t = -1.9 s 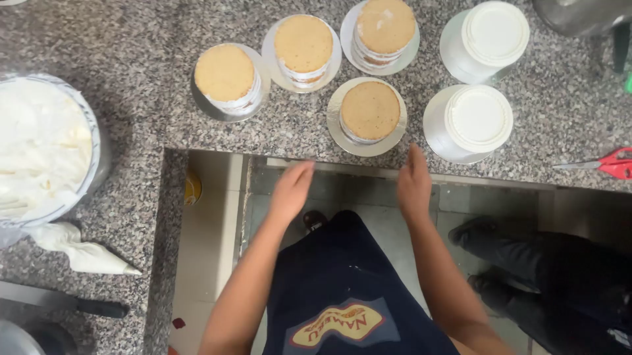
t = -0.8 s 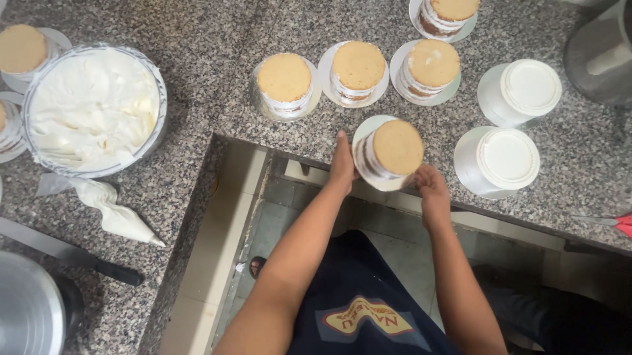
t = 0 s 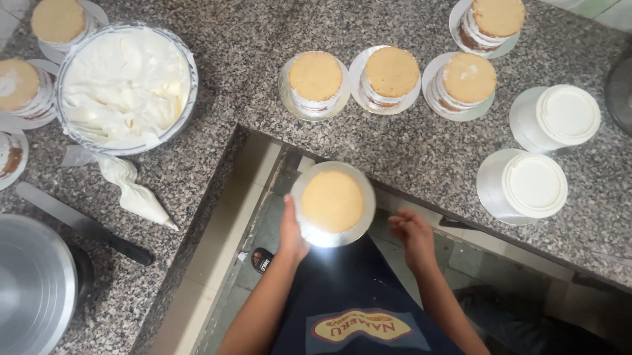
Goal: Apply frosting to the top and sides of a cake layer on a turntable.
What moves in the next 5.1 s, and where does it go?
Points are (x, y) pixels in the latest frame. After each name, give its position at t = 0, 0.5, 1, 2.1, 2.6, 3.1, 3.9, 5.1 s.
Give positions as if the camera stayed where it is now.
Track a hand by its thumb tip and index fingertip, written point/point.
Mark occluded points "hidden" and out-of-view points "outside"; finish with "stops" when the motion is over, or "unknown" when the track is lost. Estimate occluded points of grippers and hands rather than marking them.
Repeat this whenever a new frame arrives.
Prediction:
layered sponge cake on round board: (333, 202) (328, 227) (419, 191) (420, 53) (420, 53) (420, 53) (420, 53) hidden
layered sponge cake: (389, 76) (389, 76) (389, 76) (383, 93) (392, 102) (382, 35) (276, 106) (42, 338)
round silver cake board: (384, 82) (384, 82) (384, 82) (379, 95) (388, 100) (372, 37) (282, 108) (22, 345)
black-handled palette knife: (85, 225) (85, 225) (85, 225) (85, 225) (85, 225) (85, 225) (85, 225) (150, 256)
left hand: (288, 197)/(311, 191) (278, 216)/(303, 208) (311, 190)/(332, 195) (347, 64)/(362, 64) (381, 54)/(378, 73) outside/(366, 21) (230, 122)/(259, 111) outside/(26, 339)
right hand: (403, 224)/(399, 211) (370, 198)/(345, 200) (461, 210)/(446, 193) (376, 147)/(396, 135) (379, 149)/(403, 138) (391, 94)/(408, 79) (349, 151)/(341, 146) (289, 249)/(296, 242)

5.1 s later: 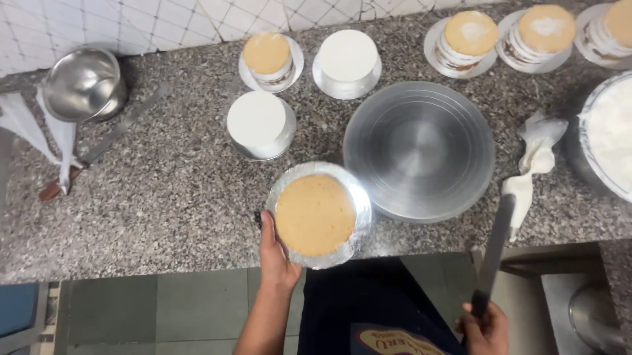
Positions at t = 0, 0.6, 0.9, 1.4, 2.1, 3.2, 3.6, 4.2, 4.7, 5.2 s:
layered sponge cake: (315, 214) (303, 170) (315, 169) (311, 155) (349, 146) (340, 143) (350, 143) (343, 141) (343, 140) (341, 136)
round silver cake board: (319, 215) (302, 177) (309, 175) (309, 167) (172, 253) (177, 248) stops
black-handled palette knife: (491, 264) (375, 230) (363, 247) (349, 212) (361, 190) (355, 186) (366, 185) (368, 182) (369, 181) (412, 226)
left hand: (262, 213)/(288, 196) (244, 188)/(273, 169) (248, 179)/(275, 163) (250, 175)/(276, 159) (138, 291)/(148, 273) (389, 259)/(397, 222) (323, 120)/(329, 105) (366, 131)/(359, 101) (369, 131)/(361, 101) (370, 131)/(358, 95)
right hand: (468, 308)/(476, 308) (404, 255)/(402, 263) (385, 255)/(381, 261) (373, 227)/(366, 233) (390, 217)/(391, 230) (384, 215)/(387, 229) (386, 217)/(384, 227) (384, 216)/(380, 222) (383, 216)/(380, 224) (435, 271)/(432, 279)

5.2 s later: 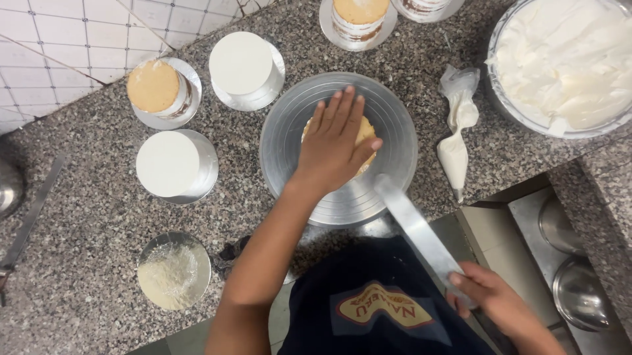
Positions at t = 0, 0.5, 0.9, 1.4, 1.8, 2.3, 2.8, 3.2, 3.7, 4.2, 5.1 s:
black-handled palette knife: (438, 256) (428, 203) (367, 230) (387, 211) (410, 213) (411, 219) (413, 222) (422, 236) (409, 244) (408, 246) (413, 223)
left hand: (375, 140)/(358, 98) (277, 144)/(366, 133) (220, 178)/(257, 114) (273, 184)/(277, 176) (296, 216)/(300, 216) (293, 220)/(292, 217) (317, 249)/(317, 239) (291, 208)/(297, 209) (291, 206)/(298, 206) (292, 207)/(298, 209) (291, 220)/(289, 220)
right hand: (453, 276)/(448, 281) (441, 211)/(431, 200) (392, 251)/(382, 228) (408, 243)/(393, 209) (421, 239)/(415, 207) (418, 244)/(415, 212) (419, 247)/(418, 218) (436, 253)/(432, 269) (406, 235)/(393, 238) (407, 235)/(396, 245) (420, 244)/(417, 215)

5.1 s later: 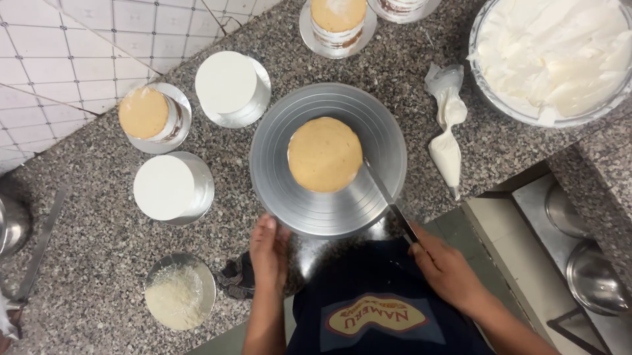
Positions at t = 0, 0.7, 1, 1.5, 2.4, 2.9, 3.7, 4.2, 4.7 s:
black-handled palette knife: (407, 227) (407, 232) (432, 268) (406, 246) (408, 231) stops
left hand: (288, 231)/(287, 231) (286, 221)/(286, 213) (302, 227)/(306, 217) (299, 225)/(305, 217) (315, 247)/(319, 245) (299, 230)/(302, 221) (297, 235)/(294, 229) (326, 253)/(328, 244) (274, 218)/(282, 210)
right hand: (415, 247)/(411, 218) (416, 250)/(412, 220) (436, 269)/(430, 283) (401, 237)/(394, 245) (415, 251)/(409, 221) (415, 252)/(411, 223) (417, 253)/(412, 224) (417, 256)/(413, 226) (420, 256)/(417, 228)

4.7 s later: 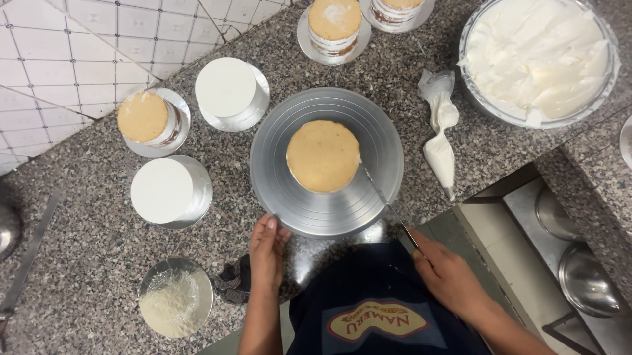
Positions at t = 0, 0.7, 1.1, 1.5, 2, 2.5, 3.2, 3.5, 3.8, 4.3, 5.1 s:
black-handled palette knife: (407, 233) (405, 250) (401, 249) (426, 272) (411, 234) (412, 237) (419, 230) (418, 207) (377, 226) (394, 168) (296, 152)
left hand: (271, 220)/(279, 212) (280, 221)/(283, 216) (280, 222)/(283, 216) (278, 220)/(282, 214) (309, 249)/(310, 245) (324, 259)/(326, 243) (315, 248)/(319, 242) (303, 240)/(308, 238) (290, 350)/(306, 329) outside (298, 230)/(305, 216)
right hand: (416, 256)/(413, 228) (398, 240)/(390, 247) (398, 240)/(390, 250) (420, 261)/(410, 265) (419, 255)/(413, 224) (419, 258)/(413, 228) (426, 254)/(422, 224) (425, 233)/(421, 198) (403, 249)/(381, 218) (404, 196)/(389, 182) (311, 189)/(307, 189)

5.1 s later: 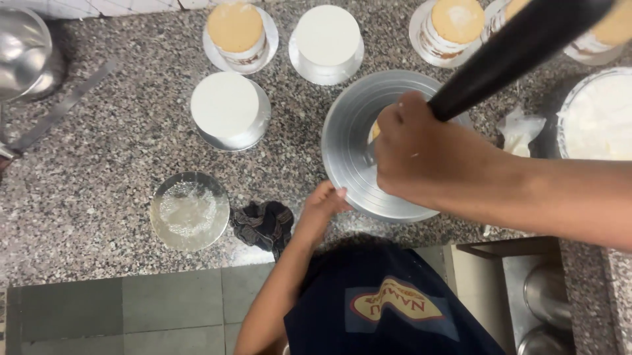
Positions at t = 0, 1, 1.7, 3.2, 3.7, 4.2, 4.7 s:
black-handled palette knife: (444, 103) (448, 132) (456, 133) (528, 145) (623, 152) (604, 170) (506, 171)
left hand: (344, 192)/(350, 184) (350, 195)/(348, 177) (347, 184)/(347, 172) (327, 162)/(328, 157) (434, 152)/(432, 114) (443, 154)/(444, 118) (371, 128)/(364, 83)
right hand: (433, 146)/(437, 142) (436, 177)/(441, 163) (443, 180)/(445, 170) (484, 189)/(452, 177) outside (619, 185)/(614, 168) (507, 201)/(508, 172)

